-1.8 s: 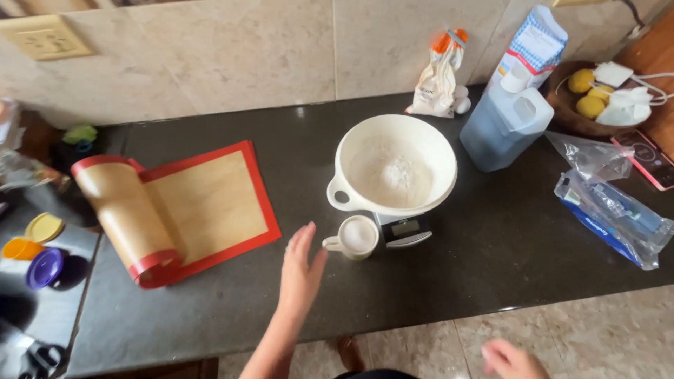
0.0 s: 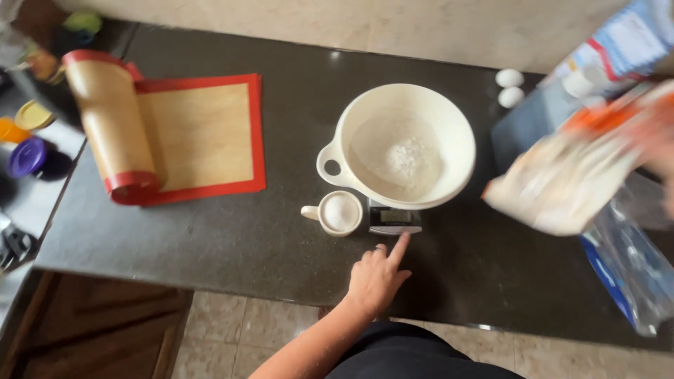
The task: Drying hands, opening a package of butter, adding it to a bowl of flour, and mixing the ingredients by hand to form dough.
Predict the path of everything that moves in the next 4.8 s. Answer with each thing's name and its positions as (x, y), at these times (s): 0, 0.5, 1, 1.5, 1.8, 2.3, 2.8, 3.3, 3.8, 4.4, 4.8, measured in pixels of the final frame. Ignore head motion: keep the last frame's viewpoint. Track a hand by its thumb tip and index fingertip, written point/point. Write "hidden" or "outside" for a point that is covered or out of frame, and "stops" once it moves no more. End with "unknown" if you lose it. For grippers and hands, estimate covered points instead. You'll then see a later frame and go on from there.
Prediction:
white and orange margarine package: (569, 174) (443, 298) (449, 298) (446, 300) (442, 298) (448, 282) (518, 231) (540, 228) (507, 233) (493, 244) (481, 248)
light blue bag clip: hidden (473, 278) (465, 267) (460, 262) (460, 268) (514, 223) (530, 236) stops
left hand: (409, 276)/(408, 235) (455, 304)/(455, 270) (472, 276)/(462, 273) (460, 263)/(459, 273) (445, 258)/(450, 262) (460, 265)/(448, 260) (554, 248)/(561, 234) (531, 325)/(518, 265) (496, 294)/(472, 258) (487, 317)/(465, 263) (482, 301)/(465, 268)
right hand: (596, 163)/(616, 116) (461, 291)/(488, 260) (478, 273)/(479, 266) (471, 272)/(471, 262) (473, 272)/(471, 269) (528, 227)/(534, 226) (474, 279)/(509, 233) (540, 313)/(509, 249) (489, 290)/(498, 261) (481, 304)/(488, 271) (471, 293)/(479, 267)

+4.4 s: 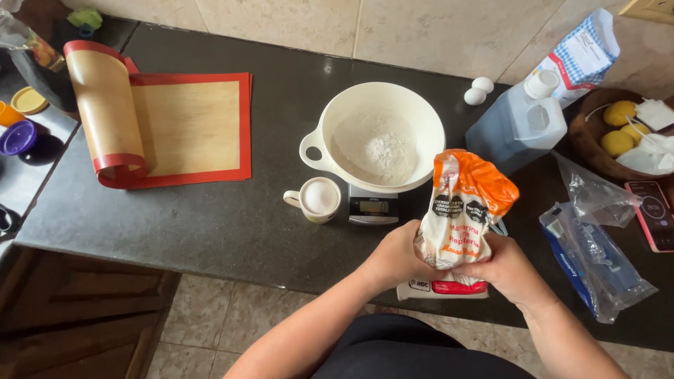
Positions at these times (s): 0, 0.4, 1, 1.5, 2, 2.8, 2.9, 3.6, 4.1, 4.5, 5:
white and orange margarine package: (459, 225) (449, 231) (400, 259) (300, 290) (279, 378) outside outside outside outside outside outside
left hand: (448, 281)/(431, 237) (446, 273)/(433, 246) (397, 234)/(409, 232) (275, 283)/(268, 255) (239, 362)/(240, 378) outside outside outside outside outside outside
right hand: (446, 277)/(453, 247) (437, 267)/(445, 244) (416, 290)/(416, 231) (349, 247)/(344, 241) (259, 342)/(263, 330) outside outside outside outside outside outside

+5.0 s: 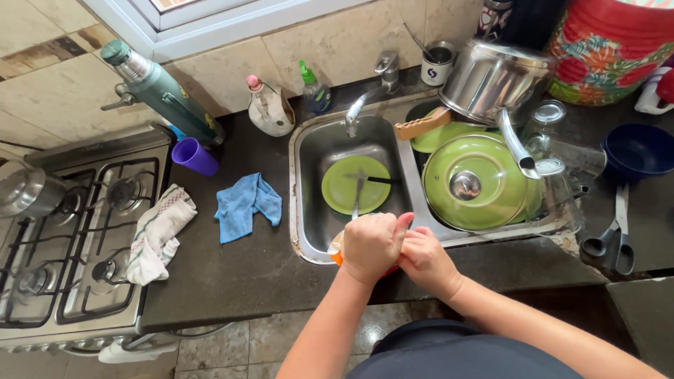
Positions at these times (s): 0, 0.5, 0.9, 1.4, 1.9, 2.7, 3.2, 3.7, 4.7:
white and orange margarine package: (392, 270) (405, 286) (401, 281) (402, 284) (403, 292) (397, 261) (394, 286) (389, 260) (391, 263)
black-handled scissors: (616, 236) (616, 236) (616, 236) (616, 236) (616, 236) (616, 236) (616, 236) (616, 236) (631, 295)
left hand: (412, 220)/(387, 237) (426, 232)/(395, 240) (421, 243)/(405, 244) (425, 246)/(404, 253) (436, 245)/(409, 249) (403, 244)/(388, 235) (419, 248)/(402, 248) (381, 272)/(384, 225) (386, 264)/(387, 244)
right hand: (393, 252)/(399, 260) (381, 272)/(380, 243) (392, 267)/(390, 246) (398, 266)/(397, 253) (390, 259)/(389, 244) (383, 271)/(385, 253) (371, 285)/(367, 254) (403, 278)/(398, 231) (627, 304)/(629, 258)

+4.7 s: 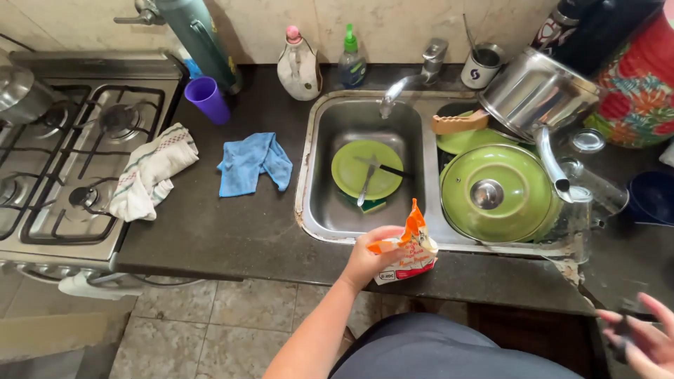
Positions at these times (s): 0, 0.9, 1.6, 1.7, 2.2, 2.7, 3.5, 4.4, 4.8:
white and orange margarine package: (409, 253) (404, 260) (403, 265) (402, 266) (404, 269) (414, 276) (420, 279) outside outside
black-handled scissors: (623, 332) (472, 249) (455, 252) (455, 252) (439, 255) (443, 258) (484, 245) (519, 246) (519, 246)
left hand: (405, 253)/(406, 233) (421, 244)/(413, 227) (421, 257)/(418, 233) (418, 255)/(415, 231) (417, 247)/(412, 231) (403, 225)/(414, 238) (380, 298)/(385, 252) outside outside
right hand: (618, 339)/(629, 297) (490, 275)/(484, 244) (470, 281)/(463, 252) (471, 278)/(470, 254) (464, 281)/(453, 255) (470, 287)/(456, 253) (506, 288)/(492, 256) outside outside

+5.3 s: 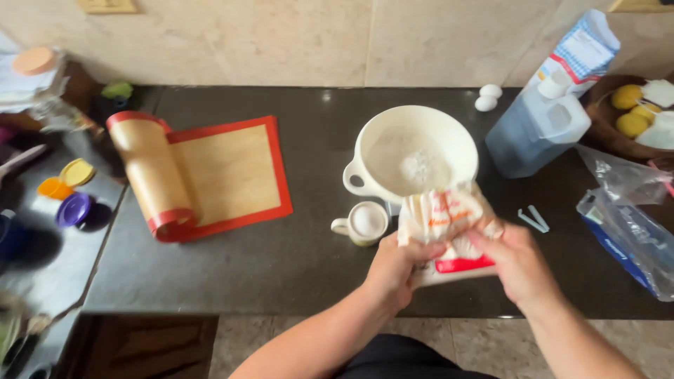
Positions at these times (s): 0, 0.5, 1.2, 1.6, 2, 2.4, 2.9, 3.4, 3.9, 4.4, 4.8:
white and orange margarine package: (448, 232) (466, 152) (453, 157) (456, 165) (468, 158) (461, 168) (460, 159) (470, 134) (482, 137) (458, 143) (492, 147)
left hand: (445, 254)/(442, 231) (463, 158)/(469, 153) (448, 145)/(468, 157) (462, 157)/(470, 165) (455, 147)/(481, 150) (457, 159)/(462, 164) (446, 149)/(457, 152) (447, 113)/(462, 123) (465, 112)/(473, 121) (444, 149)/(445, 154) (458, 159)/(456, 170)
right hand: (467, 236)/(456, 228) (479, 133)/(481, 152) (445, 135)/(461, 136) (459, 143)/(455, 155) (449, 152)/(460, 155) (458, 151)/(465, 162) (451, 136)/(438, 145) (464, 114)/(476, 126) (472, 115)/(480, 131) (465, 131)/(478, 130) (527, 142)/(530, 142)

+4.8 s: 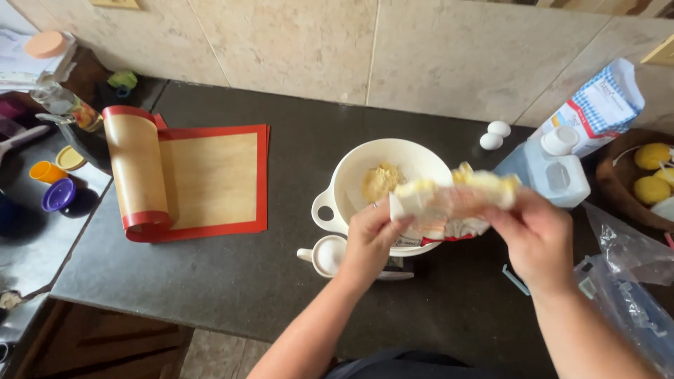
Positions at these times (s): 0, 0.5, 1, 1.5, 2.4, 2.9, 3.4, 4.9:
white and orange margarine package: (451, 208) (496, 290) (479, 314) (479, 290) (481, 311) (467, 301) (446, 257) (420, 214)
left hand: (409, 217)/(407, 228) (447, 261)/(453, 247) (466, 311)/(467, 263) (467, 297)/(456, 270) (453, 305)/(454, 278) (444, 293)/(428, 306) (446, 266)/(439, 271) (424, 193)/(417, 205)
right hand: (490, 209)/(495, 209) (457, 308)/(470, 236) (476, 320)/(476, 265) (480, 305)/(464, 267) (479, 297)/(466, 273) (493, 311)/(480, 303) (463, 259)/(464, 266) (406, 168)/(421, 177)

